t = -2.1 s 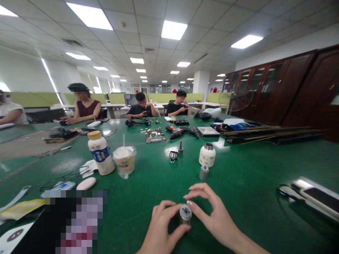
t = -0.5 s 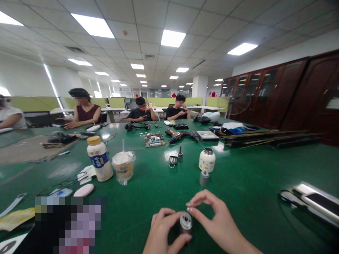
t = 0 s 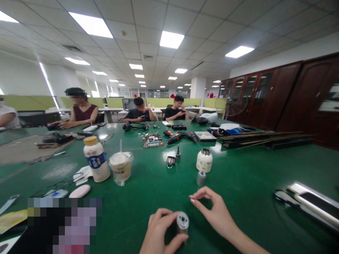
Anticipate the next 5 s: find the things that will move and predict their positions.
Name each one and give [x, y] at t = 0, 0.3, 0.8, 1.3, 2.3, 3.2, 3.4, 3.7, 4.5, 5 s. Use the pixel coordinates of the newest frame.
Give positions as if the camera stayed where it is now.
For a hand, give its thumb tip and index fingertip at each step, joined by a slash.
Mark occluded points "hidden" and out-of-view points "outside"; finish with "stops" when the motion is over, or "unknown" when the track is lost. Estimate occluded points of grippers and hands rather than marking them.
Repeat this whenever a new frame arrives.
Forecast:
right hand: [192, 200]/[194, 201] [182, 214]/[183, 215] [184, 214]/[187, 212] [190, 199]/[192, 199] [183, 215]/[184, 218] [183, 215]/[185, 219] [182, 216]/[185, 219] [190, 203]/[194, 202] [191, 202]/[191, 199] [182, 217]/[181, 216]

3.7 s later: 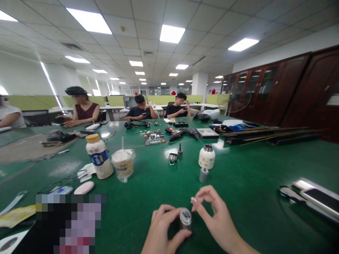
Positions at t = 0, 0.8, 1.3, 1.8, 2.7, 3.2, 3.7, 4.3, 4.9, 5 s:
left hand: [187, 232]/[188, 213] [186, 231]/[186, 211] [187, 231]/[187, 213] [187, 232]/[186, 210] [169, 202]/[172, 200] [185, 211]/[190, 210] [184, 232]/[180, 197] [186, 234]/[187, 213] stops
right hand: [193, 200]/[197, 199] [194, 199]/[194, 195] [185, 213]/[184, 212] [197, 198]/[194, 198] [186, 230]/[187, 218] [185, 229]/[188, 220] [198, 229]/[191, 206] [190, 203]/[192, 202] [194, 198]/[194, 195] [194, 200]/[195, 198]

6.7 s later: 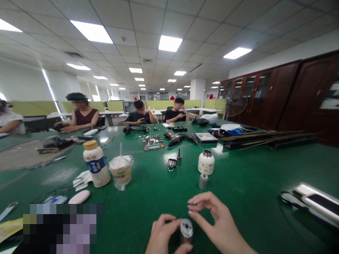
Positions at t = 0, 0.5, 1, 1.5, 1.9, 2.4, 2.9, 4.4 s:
left hand: [188, 249]/[187, 223] [188, 248]/[187, 224] [188, 246]/[188, 224] [187, 246]/[187, 222] [188, 246]/[188, 223] [189, 250]/[186, 217] [185, 227]/[187, 221] [185, 223]/[190, 222]
right hand: [191, 210]/[193, 204] [193, 210]/[194, 202] [191, 214]/[191, 204] [197, 201]/[197, 195] [187, 220]/[187, 215] [196, 213]/[193, 210] [188, 244]/[186, 228] [186, 241]/[187, 231]

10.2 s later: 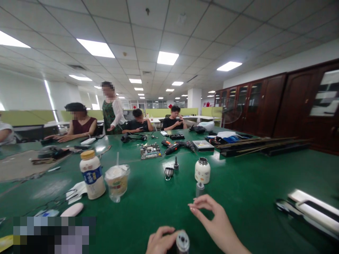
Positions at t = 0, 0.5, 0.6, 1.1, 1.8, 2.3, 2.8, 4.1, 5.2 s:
right hand: [192, 210]/[194, 209] [184, 229]/[186, 228] [182, 236]/[182, 236] [188, 230]/[180, 226] [191, 223]/[185, 215] [180, 239]/[176, 236] [191, 231]/[183, 220] [182, 234]/[182, 232] outside/[183, 243]

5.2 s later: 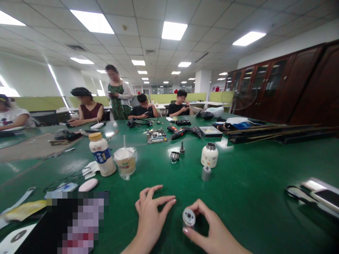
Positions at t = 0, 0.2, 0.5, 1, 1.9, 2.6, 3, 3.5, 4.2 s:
left hand: [172, 201]/[175, 198] [181, 207]/[186, 204] [183, 213]/[193, 208] [192, 232]/[191, 212] [193, 233]/[191, 213] [195, 234]/[192, 214] stops
right hand: [188, 229]/[189, 219] [188, 229]/[189, 220] [189, 228]/[188, 220] [202, 218]/[194, 217] [196, 201]/[192, 195] [196, 202]/[193, 200] [193, 205]/[188, 203] [196, 199]/[192, 197] [195, 201]/[193, 205]

